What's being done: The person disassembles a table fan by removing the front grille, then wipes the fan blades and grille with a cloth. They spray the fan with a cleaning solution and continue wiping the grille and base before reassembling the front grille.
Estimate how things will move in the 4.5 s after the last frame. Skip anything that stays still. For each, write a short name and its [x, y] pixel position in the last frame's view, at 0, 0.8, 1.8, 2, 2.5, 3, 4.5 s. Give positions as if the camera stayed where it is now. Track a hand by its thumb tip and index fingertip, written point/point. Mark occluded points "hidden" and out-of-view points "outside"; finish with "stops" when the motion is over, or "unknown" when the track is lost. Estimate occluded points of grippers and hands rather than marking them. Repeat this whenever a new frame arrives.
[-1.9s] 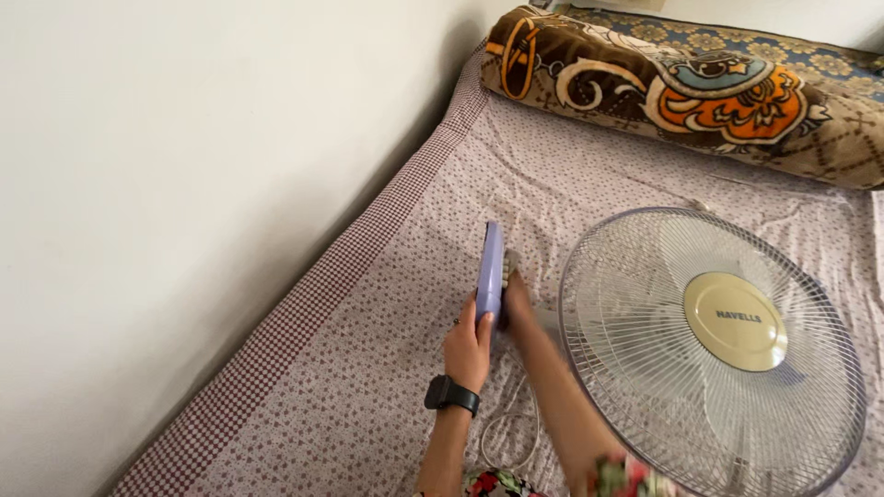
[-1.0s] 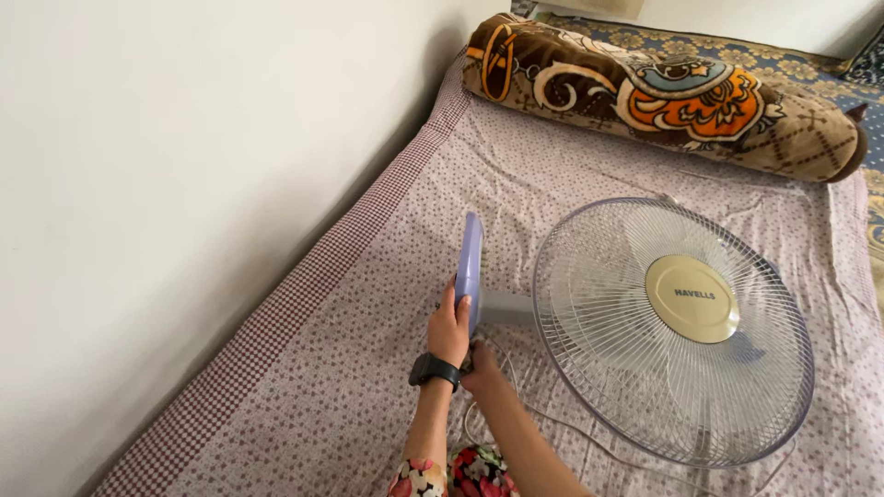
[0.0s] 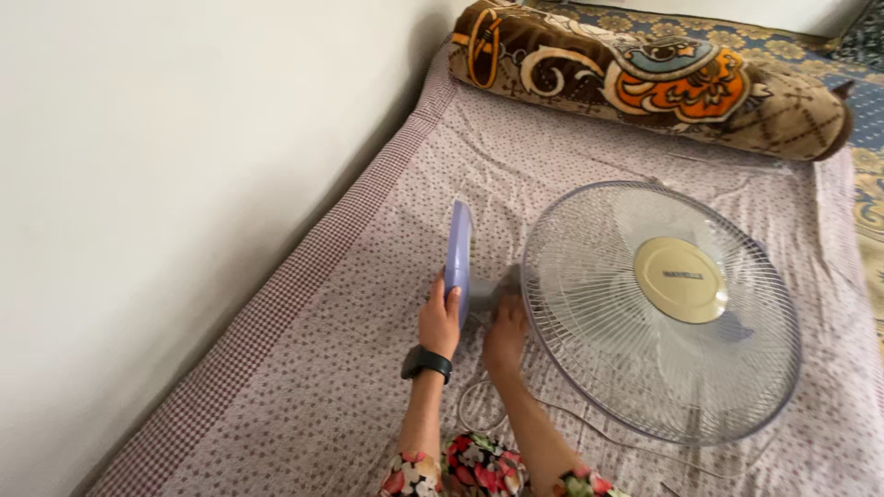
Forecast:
grey cleaning cloth: [507, 287] [460, 199] [739, 309] [650, 274] [700, 274] [733, 302] [650, 194]
left hand: [457, 287]/[443, 268] [453, 296]/[441, 277] [645, 307]/[629, 249] [640, 321]/[621, 268] [639, 322]/[620, 268] [636, 321]/[619, 267] [642, 333]/[603, 262]
right hand: [495, 318]/[504, 290] [457, 209]/[450, 205] [744, 298]/[727, 273] [682, 293]/[666, 268] [676, 280]/[681, 264] [707, 329]/[718, 300] [643, 223]/[650, 225]

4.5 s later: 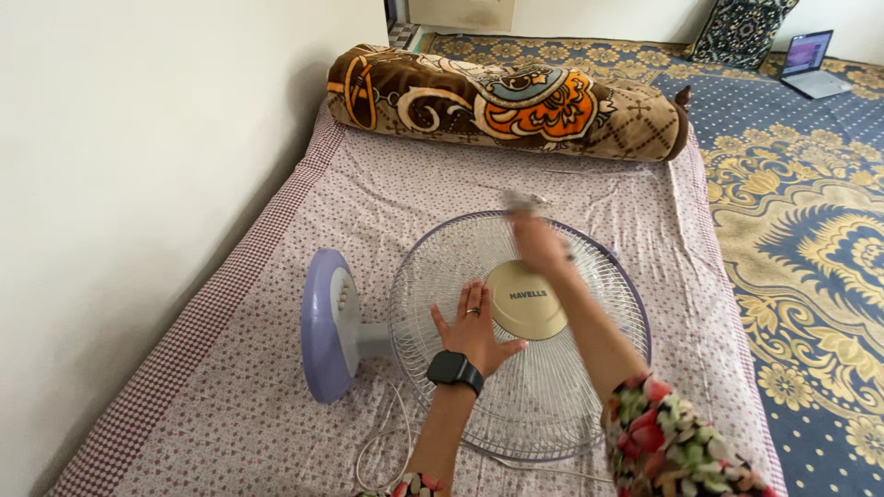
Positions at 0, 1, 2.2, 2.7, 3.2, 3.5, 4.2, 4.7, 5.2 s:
grey cleaning cloth: [526, 211] [584, 373] [575, 269] [610, 294] [540, 355] [559, 330] [550, 324] [571, 302] [482, 263]
left hand: [524, 349]/[483, 286] [519, 346]/[482, 286] [521, 348]/[481, 286] [517, 348]/[481, 286] [508, 346]/[476, 285] [511, 344]/[478, 283] [514, 332]/[482, 278] [511, 337]/[478, 283] [514, 343]/[477, 289]
right hand: [525, 239]/[533, 239] [594, 416]/[583, 390] [560, 282]/[564, 262] [590, 302]/[602, 283] [531, 387]/[525, 355] [546, 365]/[546, 335] [548, 352]/[543, 325] [561, 331]/[557, 307] [495, 281]/[485, 266]

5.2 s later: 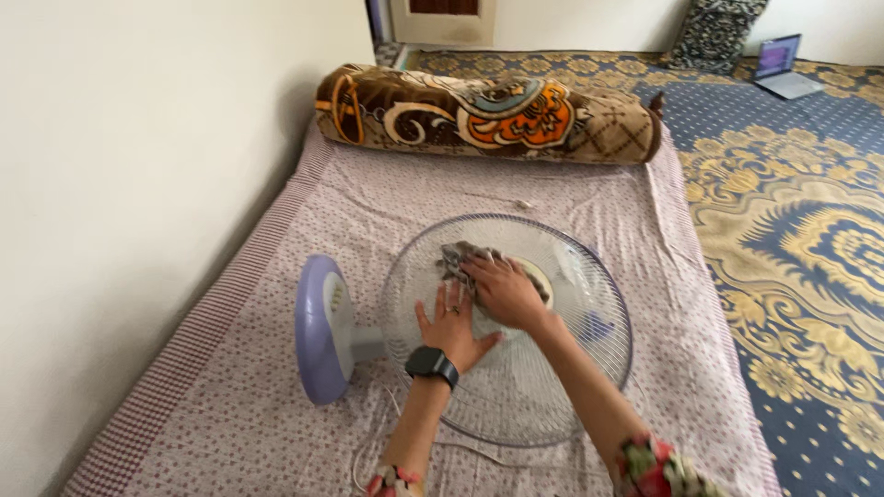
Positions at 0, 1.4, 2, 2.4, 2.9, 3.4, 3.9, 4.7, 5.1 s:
grey cleaning cloth: [470, 264] [534, 336] [545, 328] [544, 331] [531, 326] [543, 319] [655, 417] [623, 416] [641, 437]
left hand: [503, 338]/[466, 288] [506, 338]/[485, 292] [508, 339]/[485, 292] [501, 335]/[481, 289] [494, 340]/[474, 292] [489, 338]/[470, 289] [389, 333]/[375, 320] [375, 343]/[384, 338] [371, 378]/[371, 365]
right hand: [483, 280]/[473, 267] [540, 355]/[530, 332] [540, 354]/[536, 328] [542, 356]/[534, 329] [530, 357]/[520, 333] [541, 344]/[531, 325] [652, 372]/[633, 378] [625, 372]/[613, 368] [640, 394]/[636, 396]

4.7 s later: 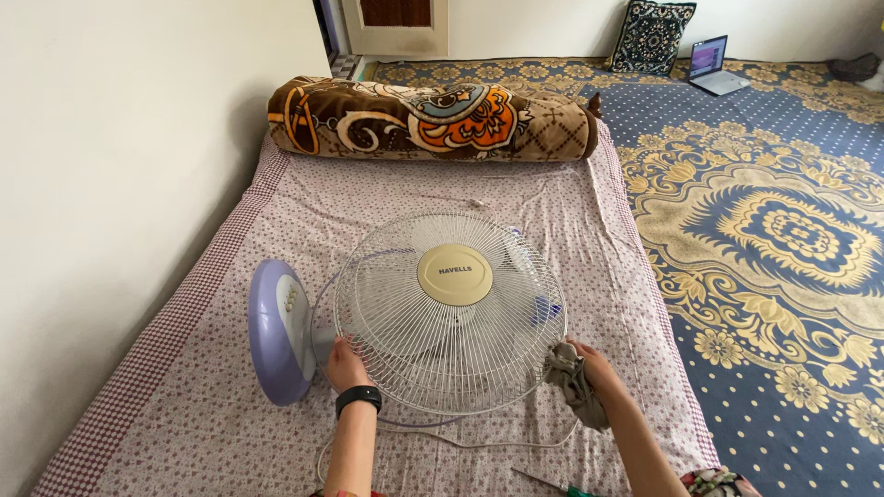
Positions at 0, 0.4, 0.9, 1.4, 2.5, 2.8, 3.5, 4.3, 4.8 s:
grey cleaning cloth: [575, 385] [592, 403] [620, 412] stops
purple grille rim ring: [424, 337] [424, 337] [419, 345] [436, 361] [460, 342] [453, 324] [452, 294] [455, 313] [456, 311]
left hand: [337, 338]/[347, 333] [334, 372]/[334, 360] [373, 434]/[391, 417] [417, 435]/[426, 420] [397, 364]/[397, 342] [361, 338]/[331, 325] [373, 346]/[353, 333] [381, 376]/[360, 359] [383, 373]/[358, 358]
right hand: [575, 345]/[565, 343] [591, 364]/[588, 367] [552, 397]/[544, 390] [536, 399]/[523, 397] [553, 328]/[559, 322] [543, 320]/[560, 308] [554, 330]/[568, 313] [560, 354]/[574, 333] [563, 351]/[575, 332]

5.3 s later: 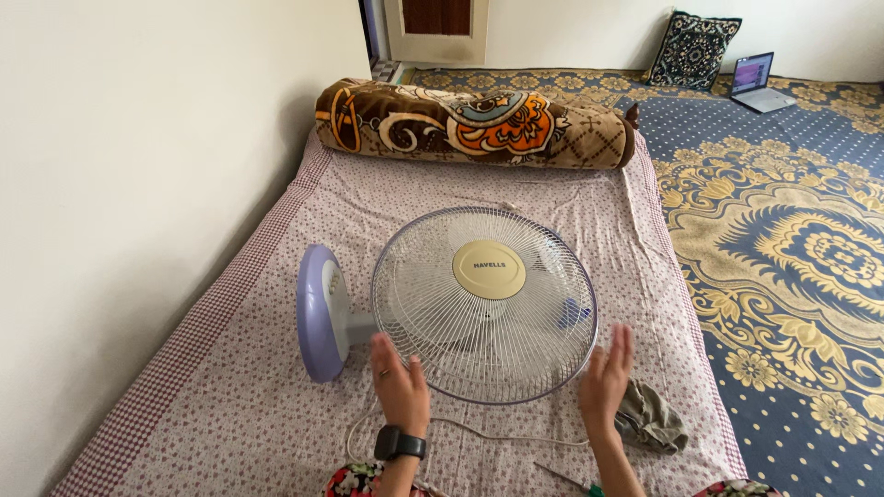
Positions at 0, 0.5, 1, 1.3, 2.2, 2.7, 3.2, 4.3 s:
grey cleaning cloth: [651, 417] [651, 417] [664, 337] [508, 265] [526, 283] [544, 320] [551, 331] [599, 343]
left hand: [415, 352]/[385, 330] [477, 375]/[487, 348] [478, 325]/[470, 292] [482, 311]/[455, 267] [476, 310]/[448, 271] stops
right hand: [590, 344]/[606, 319] [618, 352]/[617, 344] [664, 345]/[675, 327] [527, 279]/[516, 264] [530, 293]/[533, 284] [548, 332]/[545, 315] [554, 346]/[539, 324] [603, 344]/[589, 334]

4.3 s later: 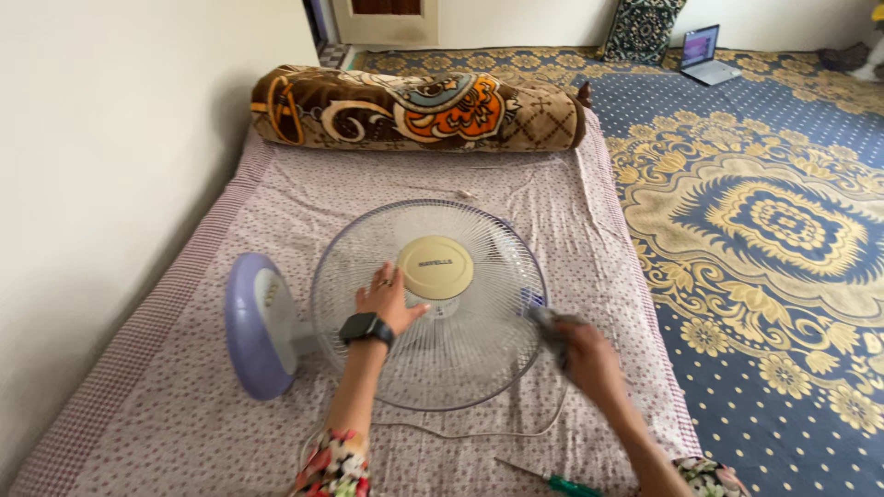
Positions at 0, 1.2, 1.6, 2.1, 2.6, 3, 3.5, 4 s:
grey cleaning cloth: [552, 337] [577, 321] [620, 409] [552, 457] [553, 415] [555, 394] [498, 282] [442, 236]
clear spray bottle with blue nozzle: [517, 266] [566, 263] [594, 353] [470, 436] [401, 390] [407, 374] [390, 364] [381, 368]
left hand: [426, 307]/[397, 265] [494, 370]/[506, 336] [545, 417]/[533, 342] [474, 371]/[461, 349] [399, 284]/[405, 296] [418, 269]/[422, 280] [414, 251]/[417, 267] [391, 257]/[398, 270]
right hand: [560, 332]/[546, 322] [581, 301]/[583, 276] [619, 355]/[608, 323] [553, 405]/[542, 341] [564, 364]/[544, 342] [568, 347]/[550, 332] [503, 267]/[510, 248] [459, 260]/[457, 240]

